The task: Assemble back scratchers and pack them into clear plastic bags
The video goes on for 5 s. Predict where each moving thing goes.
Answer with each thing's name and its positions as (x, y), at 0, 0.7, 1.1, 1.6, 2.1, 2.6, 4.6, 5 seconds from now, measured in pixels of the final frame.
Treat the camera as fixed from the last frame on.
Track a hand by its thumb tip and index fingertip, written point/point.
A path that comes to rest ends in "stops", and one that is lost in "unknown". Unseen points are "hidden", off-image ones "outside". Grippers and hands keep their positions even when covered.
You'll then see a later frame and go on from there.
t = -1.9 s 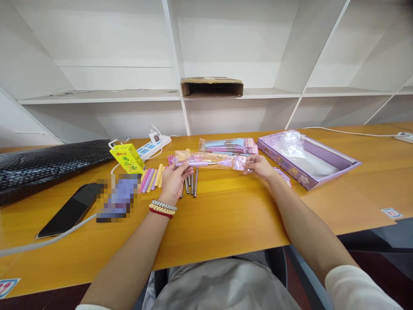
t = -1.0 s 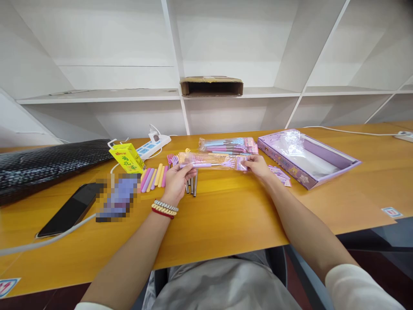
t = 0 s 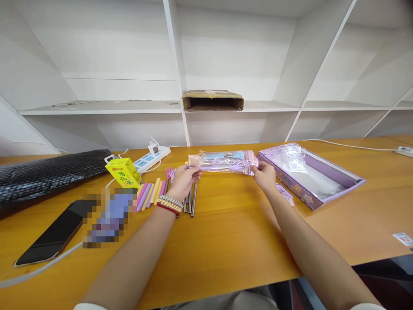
bagged purple back scratcher with pink label: (223, 164) (228, 164) (229, 166) (230, 172) (227, 170) stops
clear plastic bag: hidden hidden hidden hidden hidden hidden (305, 154) (243, 148)
right hand: (252, 166)/(253, 170) (255, 166)/(256, 170) (253, 169)/(260, 163) (249, 180)/(252, 178) (240, 177)/(242, 177) (235, 187)/(234, 185) (316, 167)/(314, 170) (254, 170)/(251, 169)

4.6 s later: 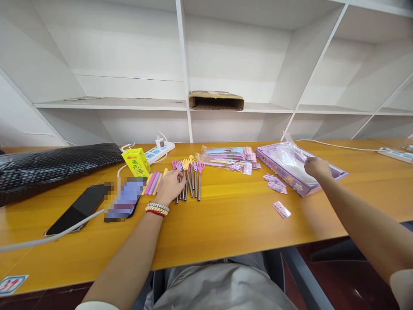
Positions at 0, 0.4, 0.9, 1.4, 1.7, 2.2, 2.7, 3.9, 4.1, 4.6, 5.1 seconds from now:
clear plastic bag: (297, 150) (243, 142) (218, 168) (223, 172) (224, 177) (224, 176) (223, 176) (224, 183) stops
purple telescopic back scratcher: (196, 180) (196, 180) (196, 180) (196, 180) (196, 180) (196, 180) (194, 183) (227, 179) (237, 180) (234, 178) (231, 182)
left hand: (184, 178)/(183, 178) (186, 178)/(186, 178) (189, 180)/(188, 180) (195, 182)/(195, 181) (196, 182)/(195, 180) (197, 183)/(190, 190) (199, 188)/(191, 192) (216, 195)/(216, 189) (220, 206)/(222, 193) (218, 207)/(219, 189) (212, 196)/(208, 187)
right hand: (306, 161)/(304, 164) (252, 161)/(250, 161) (224, 178)/(229, 173) (220, 187)/(224, 184) (221, 187)/(224, 183) (220, 188)/(224, 184) (220, 188)/(223, 183) (230, 167)/(228, 178) (233, 164)/(236, 176) (226, 172)/(231, 179) (225, 186)/(231, 185)

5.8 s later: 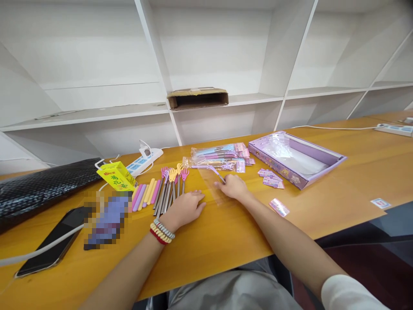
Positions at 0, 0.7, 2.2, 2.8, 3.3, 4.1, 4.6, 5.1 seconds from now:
clear plastic bag: (216, 187) (216, 187) (208, 167) (200, 171) (202, 177) (204, 193) stops
purple telescopic back scratcher: (225, 182) (225, 183) (223, 176) (217, 179) (226, 181) (218, 185) (218, 175) (209, 168)
left hand: (205, 203)/(206, 199) (216, 199)/(210, 190) (215, 190)/(202, 175) (210, 189)/(208, 189) (207, 188)/(202, 178) (212, 187)/(214, 186) (205, 185)/(206, 183) (166, 174)/(163, 185)
right hand: (216, 183)/(225, 188) (218, 188)/(226, 188) (217, 176)/(221, 181) (213, 181)/(215, 182) (219, 171)/(216, 175) (222, 171)/(222, 175) (226, 164)/(224, 173) (252, 147)/(252, 157)

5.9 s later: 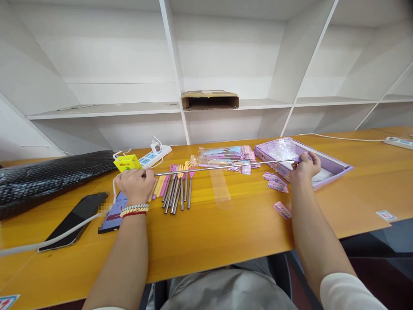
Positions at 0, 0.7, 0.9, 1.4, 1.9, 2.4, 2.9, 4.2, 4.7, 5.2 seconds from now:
purple telescopic back scratcher: (223, 167) (222, 166) (221, 166) (210, 169) (213, 174) (223, 174) stops
left hand: (146, 171)/(147, 178) (147, 172)/(150, 178) (147, 172)/(149, 178) (187, 172)/(179, 187) (211, 181)/(200, 182) (213, 188)/(216, 181) (211, 187)/(211, 188) (151, 183)/(146, 186) unknown
right hand: (303, 155)/(309, 154) (314, 155)/(302, 149) (313, 154)/(301, 149) (232, 167)/(239, 152) (219, 178)/(226, 158) (221, 177)/(218, 178) (230, 167)/(227, 170) (224, 174)/(223, 176) stops

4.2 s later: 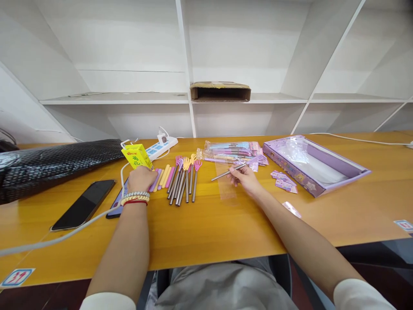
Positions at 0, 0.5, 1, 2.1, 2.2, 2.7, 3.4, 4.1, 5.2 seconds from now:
purple telescopic back scratcher: (232, 171) (232, 170) (232, 171) (239, 166) (239, 166) (238, 168) (230, 167) (232, 173) (228, 180)
purple handle sleeve: (155, 180) (156, 176) (158, 172) (207, 175) (207, 175) (208, 177) (198, 172) (205, 178) (208, 183)
right hand: (231, 169)/(230, 171) (230, 170)/(230, 174) (230, 170)/(230, 173) (237, 165)/(236, 166) (237, 166)/(235, 165) (232, 171)/(230, 170) (246, 161)/(246, 163) (242, 166)/(244, 167) (227, 180)/(229, 183)

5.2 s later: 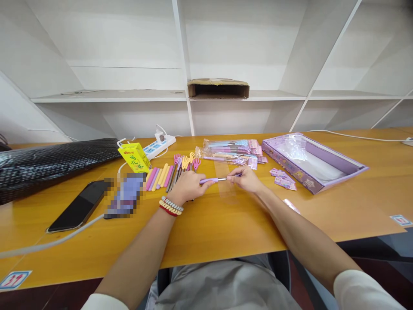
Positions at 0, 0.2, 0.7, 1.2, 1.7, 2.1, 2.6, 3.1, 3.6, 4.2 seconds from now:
clear plastic bag: (225, 181) (225, 181) (225, 181) (225, 181) (224, 178) (222, 162) (215, 151) (200, 147) (186, 153) (185, 144)
purple telescopic back scratcher: (227, 178) (234, 178) (237, 172) (244, 172) (239, 174) (239, 169) (238, 169) (236, 171) (231, 176) (233, 178)
purple handle sleeve: (208, 182) (214, 181) (223, 180) (252, 187) (249, 192) (248, 190) (245, 191) (244, 191) hidden hidden
left hand: (213, 183)/(202, 187) (218, 183)/(206, 187) (224, 181)/(223, 190) (229, 203)/(228, 193) (228, 200)/(229, 192) (226, 190)/(222, 178) (222, 178)/(222, 180) (216, 172)/(212, 175) (198, 160)/(196, 166) (211, 168)/(208, 166)
right hand: (227, 179)/(228, 181) (235, 173)/(234, 175) (230, 177)/(225, 178) (238, 162)/(241, 171) (228, 181)/(238, 178) (229, 177)/(238, 173) (227, 178)/(237, 174) (225, 180)/(235, 178) (227, 180)/(238, 184) (226, 181)/(234, 186)

